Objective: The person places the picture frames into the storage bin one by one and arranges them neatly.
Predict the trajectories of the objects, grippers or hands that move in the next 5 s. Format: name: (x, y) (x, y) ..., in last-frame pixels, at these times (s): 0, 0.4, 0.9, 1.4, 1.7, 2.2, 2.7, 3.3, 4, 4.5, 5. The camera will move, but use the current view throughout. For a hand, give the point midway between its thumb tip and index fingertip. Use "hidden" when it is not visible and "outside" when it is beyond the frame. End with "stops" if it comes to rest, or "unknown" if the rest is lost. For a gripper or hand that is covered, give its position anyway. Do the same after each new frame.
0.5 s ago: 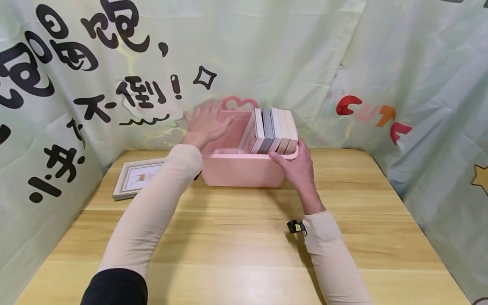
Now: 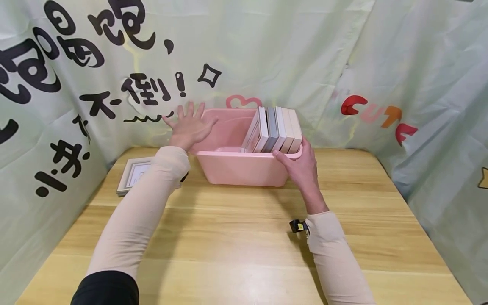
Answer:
left hand: (213, 107) (194, 111) (185, 127) (187, 151) (186, 164) (184, 167) (184, 168) (183, 164) (183, 163) (180, 160) (175, 153)

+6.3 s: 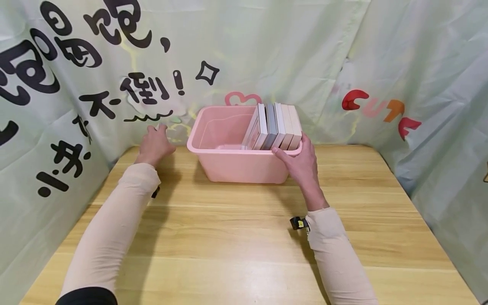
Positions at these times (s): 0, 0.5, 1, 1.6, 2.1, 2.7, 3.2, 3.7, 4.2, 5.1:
gray-edged picture frame: (147, 157) (149, 155) (145, 154) (142, 156) (141, 156) (140, 143) (139, 134) (141, 125) (149, 115) (170, 97)
left hand: (170, 136) (163, 128) (148, 125) (142, 130) (141, 127) (139, 114) (133, 102) (134, 90) (141, 77) (161, 55)

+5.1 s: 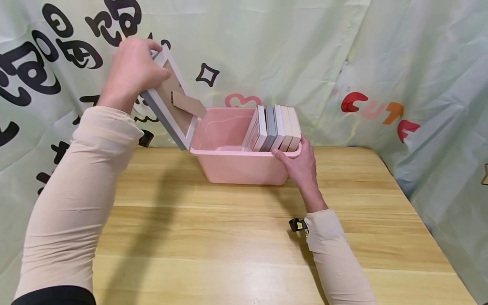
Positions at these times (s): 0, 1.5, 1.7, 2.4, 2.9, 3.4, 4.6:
gray-edged picture frame: (170, 98) (207, 119) (211, 122) (221, 131) (230, 134) (236, 137) (249, 135)
left hand: (161, 57) (209, 85) (216, 89) (231, 99) (239, 107) (245, 115) (256, 115)

